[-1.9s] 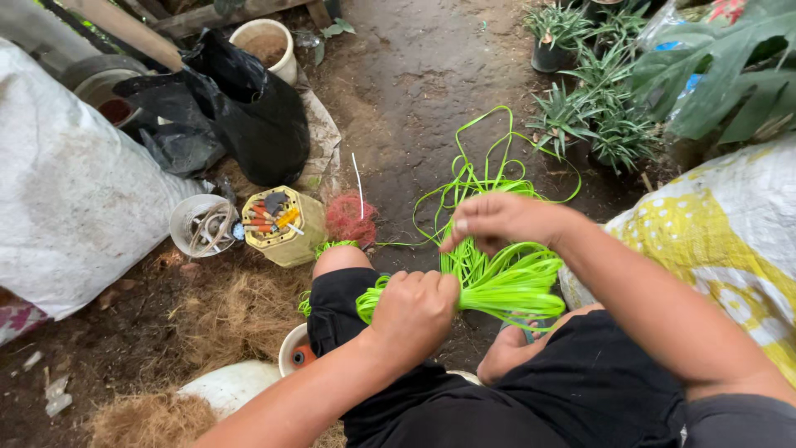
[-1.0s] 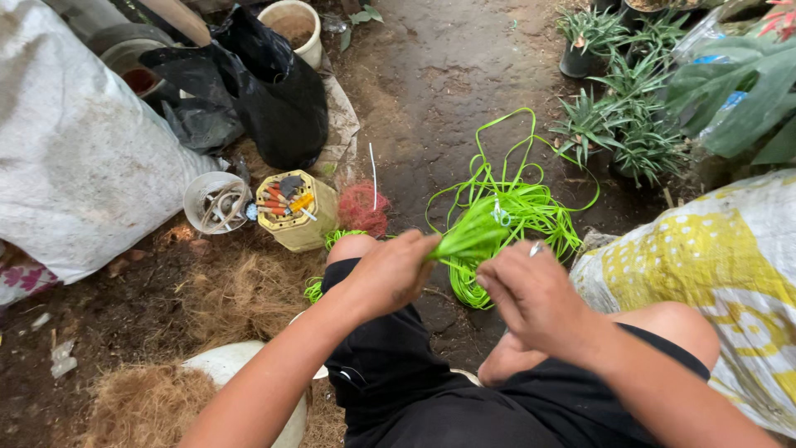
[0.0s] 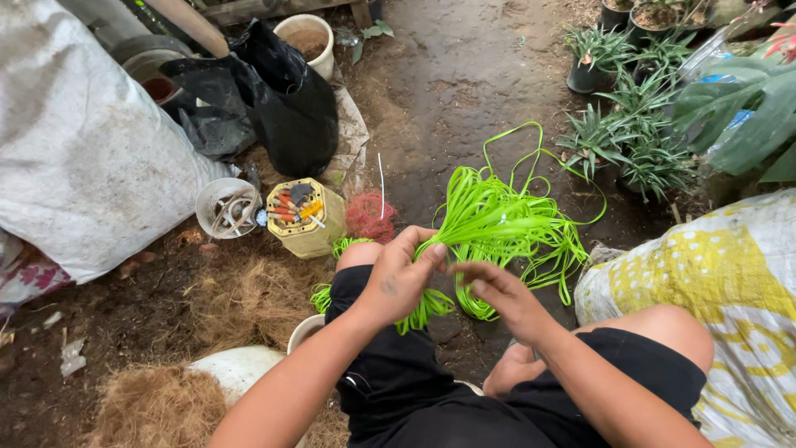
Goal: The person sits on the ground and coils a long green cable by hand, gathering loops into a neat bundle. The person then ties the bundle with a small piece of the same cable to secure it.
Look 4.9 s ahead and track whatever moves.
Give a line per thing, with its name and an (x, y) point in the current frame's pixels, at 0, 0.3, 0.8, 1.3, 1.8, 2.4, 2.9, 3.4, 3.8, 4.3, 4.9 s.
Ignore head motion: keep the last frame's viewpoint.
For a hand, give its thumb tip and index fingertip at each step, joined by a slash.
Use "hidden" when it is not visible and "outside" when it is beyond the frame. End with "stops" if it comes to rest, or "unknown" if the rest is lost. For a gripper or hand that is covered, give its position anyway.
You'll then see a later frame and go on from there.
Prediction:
coiled green cable bundle: (453, 238) (461, 247) (467, 265) (500, 322) (453, 255) (453, 259) (449, 257) (457, 241) stops
left hand: (447, 249)/(449, 242) (449, 258)/(449, 248) (447, 285)/(442, 263) (481, 338)/(475, 311) (443, 263)/(450, 266) (442, 269)/(452, 270) (438, 268)/(452, 263) (447, 252)/(446, 235) (444, 256)/(446, 248) (446, 259)/(440, 256) (451, 264)/(442, 245)
right hand: (473, 283)/(463, 272) (466, 285)/(459, 283) (473, 312)/(460, 303) (472, 276)/(472, 278) (470, 283)/(478, 293) (479, 276)/(485, 270) (456, 288)/(451, 276) (465, 261)/(472, 253) (459, 268)/(459, 258) (459, 266)/(457, 260) (464, 267)/(466, 261)

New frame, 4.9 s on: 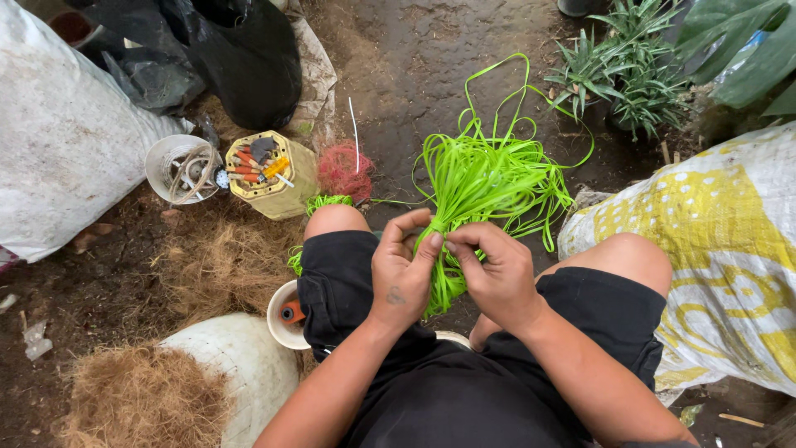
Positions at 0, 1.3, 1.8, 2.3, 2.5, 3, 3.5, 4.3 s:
left hand: (437, 238)/(427, 215) (430, 229)/(426, 221) (428, 218)/(424, 210) (430, 221)/(426, 211) (429, 222)/(426, 209) (431, 224)/(427, 212) (435, 226)/(430, 216) (442, 236)/(440, 226)
right hand: (452, 243)/(453, 236) (458, 242)/(460, 232) (460, 228)/(458, 214) (454, 233)/(453, 221) (457, 233)/(456, 225) stops

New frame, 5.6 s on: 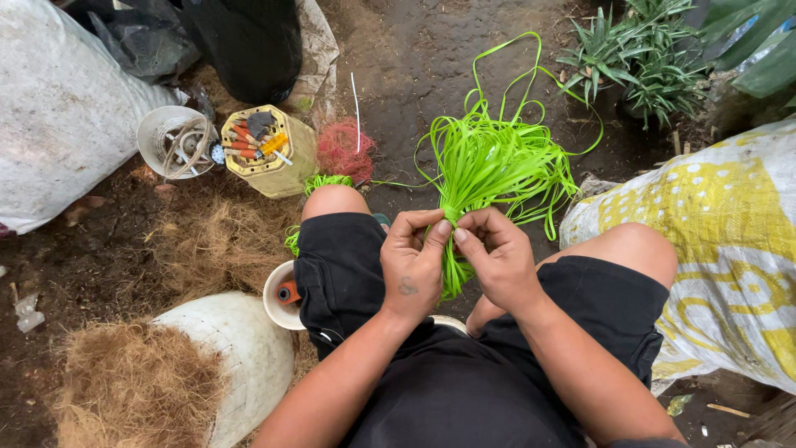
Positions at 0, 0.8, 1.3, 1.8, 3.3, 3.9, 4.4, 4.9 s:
coiled green cable bundle: (454, 208) (461, 213) (463, 214) (460, 215) (455, 220) (454, 224) (452, 221) (457, 216)
left hand: (447, 226)/(442, 218) (454, 234)/(449, 228) (452, 240)/(450, 236) (450, 241)/(449, 233) (446, 237)/(449, 219) (446, 237)/(448, 224) (449, 236)/(448, 220) (452, 231)/(454, 211)
right hand: (459, 235)/(458, 232) (467, 238)/(464, 236) (469, 232)/(466, 233) (463, 244)/(464, 240) (455, 248)/(459, 244) (461, 249)/(467, 244) (458, 250)/(460, 244) (472, 251)/(472, 247)

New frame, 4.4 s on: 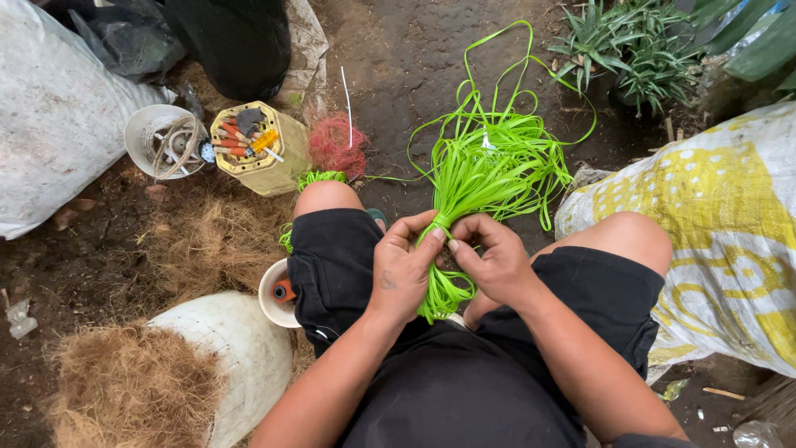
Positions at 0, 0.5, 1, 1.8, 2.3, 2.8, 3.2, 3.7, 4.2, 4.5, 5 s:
coiled green cable bundle: (444, 217) (449, 212) (436, 213) (437, 214) (429, 213) (433, 215) (440, 214) (446, 196) (439, 197) (439, 204) (462, 211)
left hand: (442, 232)/(440, 216) (445, 227)/(447, 206) (432, 225)/(441, 208) (434, 227)/(438, 208) (428, 222)/(430, 212) (431, 227)/(433, 214) (439, 231)/(441, 214) (441, 212)/(442, 193) (434, 216)/(435, 195) (438, 223)/(438, 202) (453, 227)/(456, 210)
right hand: (452, 246)/(453, 240) (465, 247)/(465, 243) (453, 248)/(455, 245) (448, 236)/(449, 244) (444, 239)/(438, 244) (448, 237)/(442, 245) (457, 234)/(450, 242) (460, 220)/(451, 225) (455, 221)/(449, 222) (452, 226)/(447, 233) (464, 231)/(460, 243)

